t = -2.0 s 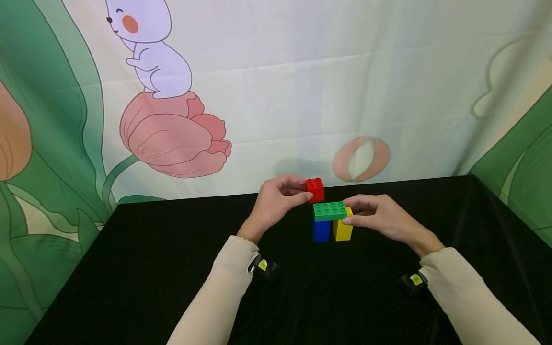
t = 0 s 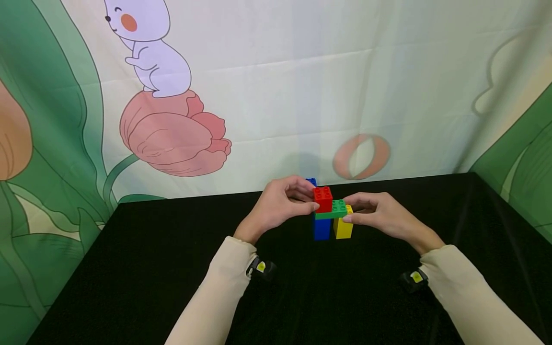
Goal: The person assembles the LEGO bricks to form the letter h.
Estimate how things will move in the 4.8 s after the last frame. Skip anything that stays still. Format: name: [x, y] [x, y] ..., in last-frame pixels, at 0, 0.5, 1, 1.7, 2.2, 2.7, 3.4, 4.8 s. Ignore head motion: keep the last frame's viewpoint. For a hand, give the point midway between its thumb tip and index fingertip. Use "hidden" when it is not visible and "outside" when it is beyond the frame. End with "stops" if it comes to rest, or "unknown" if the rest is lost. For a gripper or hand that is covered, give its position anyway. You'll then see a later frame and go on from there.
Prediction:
left hand: [313, 197] [316, 195] [316, 193] [316, 192] [316, 193] [316, 194] [316, 193] [304, 178]

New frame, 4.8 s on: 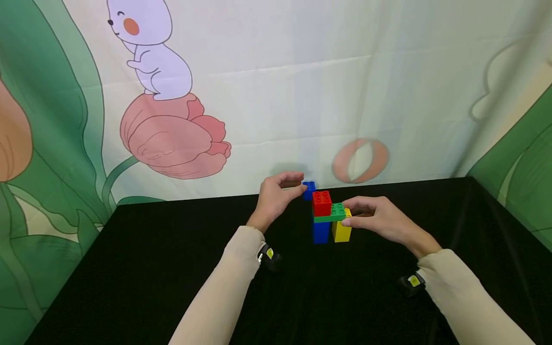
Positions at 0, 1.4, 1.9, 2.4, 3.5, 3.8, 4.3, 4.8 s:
small blue LEGO brick: [309, 190] [309, 188] [310, 188] [311, 188] [307, 181] [306, 180] [310, 177] [320, 182]

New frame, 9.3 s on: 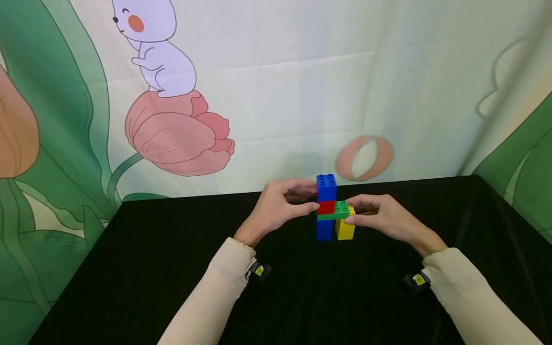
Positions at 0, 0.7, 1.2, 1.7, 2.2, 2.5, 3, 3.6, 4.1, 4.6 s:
red LEGO brick: [326, 207] [326, 207] [326, 207] [324, 204] [324, 198] [320, 192] [317, 187] [313, 188] [312, 190] [310, 192]
small blue LEGO brick: [326, 188] [326, 188] [326, 188] [324, 184] [324, 177] [320, 171] [316, 168] [312, 172] [311, 175] [308, 178]
blue, green and yellow LEGO arch: [336, 220] [336, 220] [336, 220] [335, 217] [334, 215] [332, 214] [329, 212] [325, 213] stops
left hand: [315, 193] [314, 208] [315, 210] [314, 208] [313, 205] [311, 202] [308, 199] [306, 202] [306, 204] [305, 207]

